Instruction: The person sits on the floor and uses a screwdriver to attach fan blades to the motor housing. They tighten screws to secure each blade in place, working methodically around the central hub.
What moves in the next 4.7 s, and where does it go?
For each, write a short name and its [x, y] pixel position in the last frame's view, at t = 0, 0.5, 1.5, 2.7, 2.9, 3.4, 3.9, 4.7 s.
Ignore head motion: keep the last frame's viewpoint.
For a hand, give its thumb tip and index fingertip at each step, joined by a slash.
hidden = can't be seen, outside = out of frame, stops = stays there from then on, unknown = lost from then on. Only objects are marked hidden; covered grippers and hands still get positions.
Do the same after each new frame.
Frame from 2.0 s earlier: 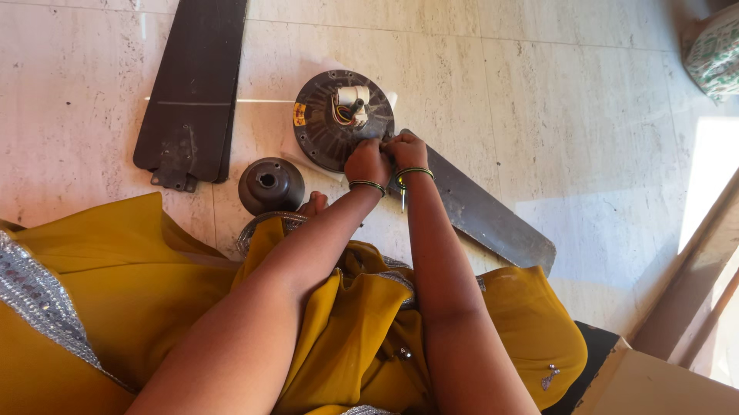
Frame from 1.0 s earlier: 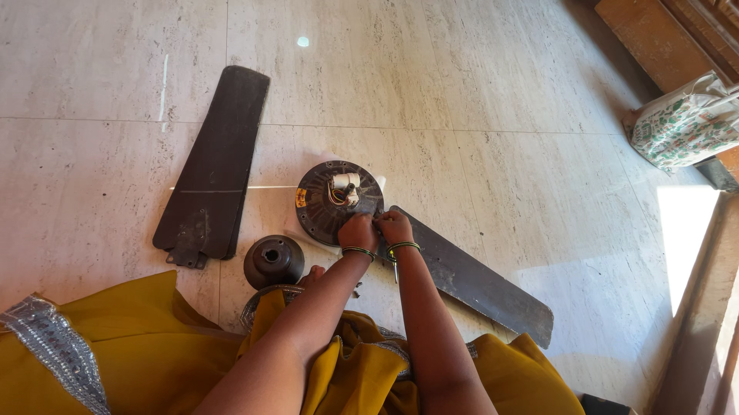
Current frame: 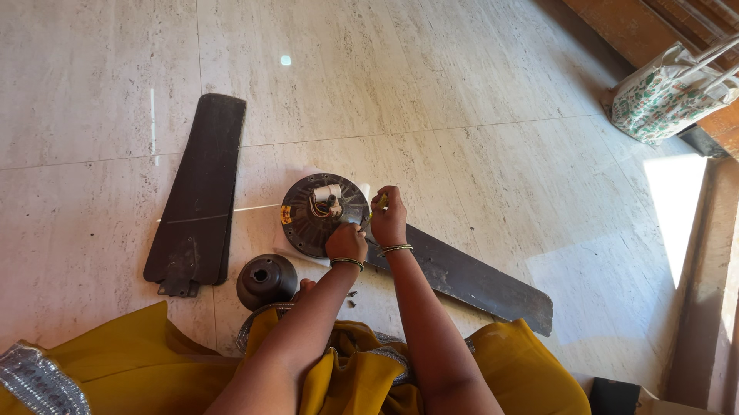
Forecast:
yellow-handled screwdriver: [376, 209] [372, 208] [373, 209] [373, 208] [374, 207] [373, 207] [367, 206] [394, 256]
right hand: [377, 203]/[381, 194] [373, 199]/[379, 189] [369, 206]/[376, 193] [364, 206]/[377, 195] [364, 206]/[379, 198] [364, 204]/[374, 190] [363, 204]/[372, 196] [378, 215]/[377, 211]

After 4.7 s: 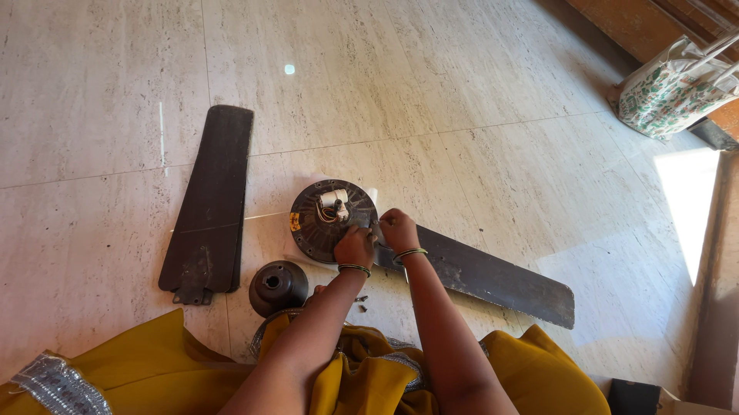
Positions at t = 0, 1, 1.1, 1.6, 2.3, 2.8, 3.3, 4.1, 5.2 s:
yellow-handled screwdriver: [401, 263] [382, 267] [381, 265] [391, 268] [384, 267] [396, 265] [391, 264] [410, 259] [402, 256]
dark brown fan blade: [485, 276] [481, 277] [480, 275] [481, 281] [477, 285] [483, 280] [483, 276] [485, 241] [487, 270]
left hand: [374, 236]/[370, 232] [378, 262]/[367, 260] [379, 260]/[369, 265] [376, 253]/[377, 263] [377, 256]/[378, 263] [380, 257]/[379, 264] [383, 255]/[382, 262] [399, 256]/[397, 263] [383, 259]/[386, 267]
right hand: [384, 222]/[383, 218] [367, 234]/[367, 232] [365, 233]/[365, 231] [365, 232]/[368, 229] [365, 233]/[369, 232] [373, 232]/[376, 231] [373, 234]/[375, 229] [385, 235]/[383, 229] [379, 236]/[377, 231]

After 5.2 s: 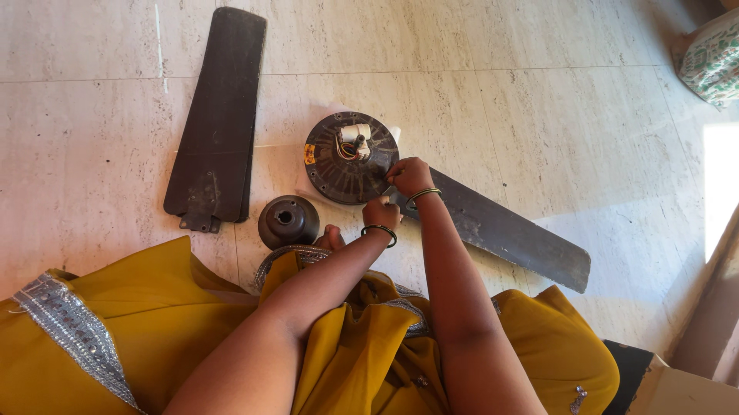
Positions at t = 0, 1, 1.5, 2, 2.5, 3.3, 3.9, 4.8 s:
yellow-handled screwdriver: [412, 204] [398, 213] [397, 217] [393, 220] [397, 224] [395, 226] [397, 224] [407, 167]
dark brown fan blade: [499, 227] [485, 225] [482, 223] [483, 224] [483, 222] [482, 223] [482, 222] [490, 225]
left hand: [392, 206]/[394, 213] [394, 209]/[388, 215] [390, 205]/[389, 205] [382, 187]/[381, 181] [381, 183]/[382, 184] [382, 185]/[384, 185] [385, 184]/[385, 182] [386, 186]/[389, 181]
right hand: [390, 181]/[389, 176] [388, 177]/[389, 178] [389, 181]/[389, 183] [391, 178]/[389, 178] [390, 180]/[391, 180] [391, 181]/[392, 184] [390, 184]/[390, 186] [407, 159]/[420, 146]

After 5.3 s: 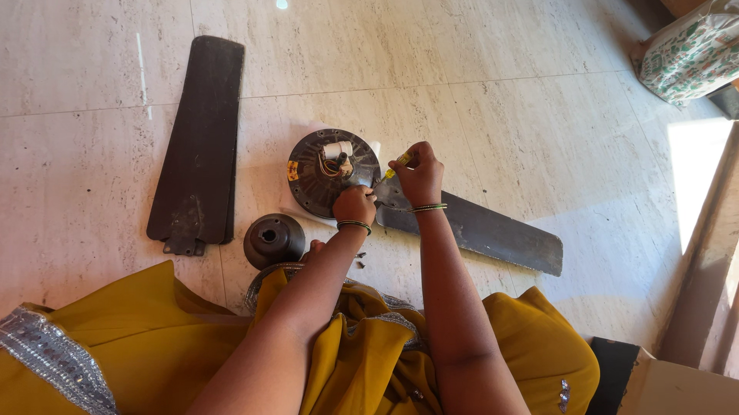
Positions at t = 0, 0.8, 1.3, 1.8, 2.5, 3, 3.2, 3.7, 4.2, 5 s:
yellow-handled screwdriver: [391, 172] [389, 173] [386, 173] [372, 183] [373, 182] [374, 181] [374, 180] [373, 184] [371, 187] [377, 182]
right hand: [391, 163]/[409, 156] [387, 166]/[405, 157] [381, 166]/[403, 157] [373, 168]/[382, 164] [375, 176]/[383, 163] [375, 176]/[383, 164] [379, 174]/[380, 165] [378, 175]/[383, 166] [371, 176]/[390, 168] [378, 173]/[383, 167]

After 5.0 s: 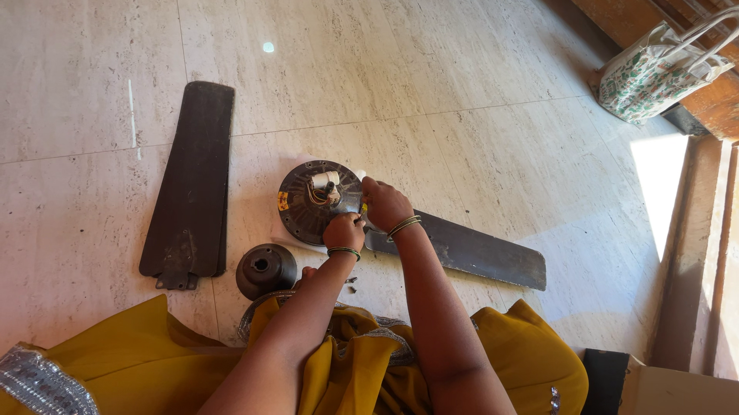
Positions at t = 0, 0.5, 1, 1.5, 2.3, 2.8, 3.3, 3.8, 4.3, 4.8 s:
right hand: [365, 199]/[369, 192] [363, 207]/[364, 195] [366, 205]/[366, 195] [350, 199]/[367, 199] [369, 193]/[380, 191] [364, 201]/[374, 194] [367, 200]/[373, 194] [371, 195]/[382, 192] [361, 212]/[363, 194] [364, 205]/[371, 195]

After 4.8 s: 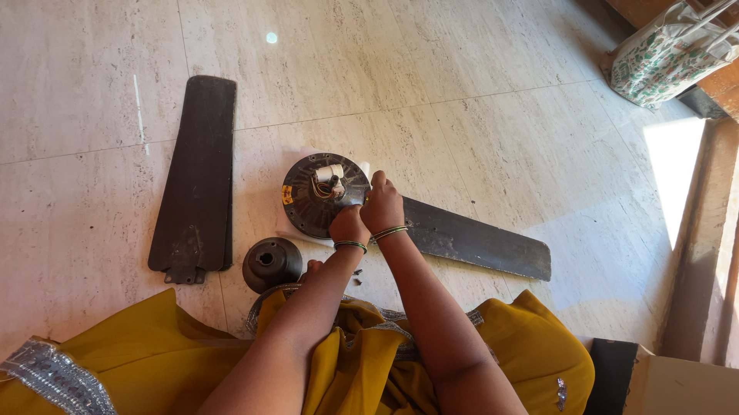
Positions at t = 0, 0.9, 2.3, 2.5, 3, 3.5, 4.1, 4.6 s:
yellow-handled screwdriver: hidden hidden [361, 182] [348, 163] [346, 179] [340, 204] [360, 215] [373, 219]
dark brown fan blade: [465, 235] [467, 231] [470, 242] [470, 242] [470, 242] [469, 224] [458, 218] [454, 185]
left hand: [365, 216]/[362, 215] [364, 209]/[360, 207] [366, 192]/[362, 186] [355, 174]/[347, 168] [351, 190]/[346, 187] [350, 211]/[348, 217] [373, 224]/[369, 223] [388, 228]/[378, 217]
right hand: [369, 196]/[376, 185] [366, 191]/[372, 180] [375, 169]/[376, 168] [377, 163]/[378, 155] [363, 189]/[365, 179] [361, 197]/[360, 191] [367, 194]/[367, 189] [370, 197]/[369, 191]

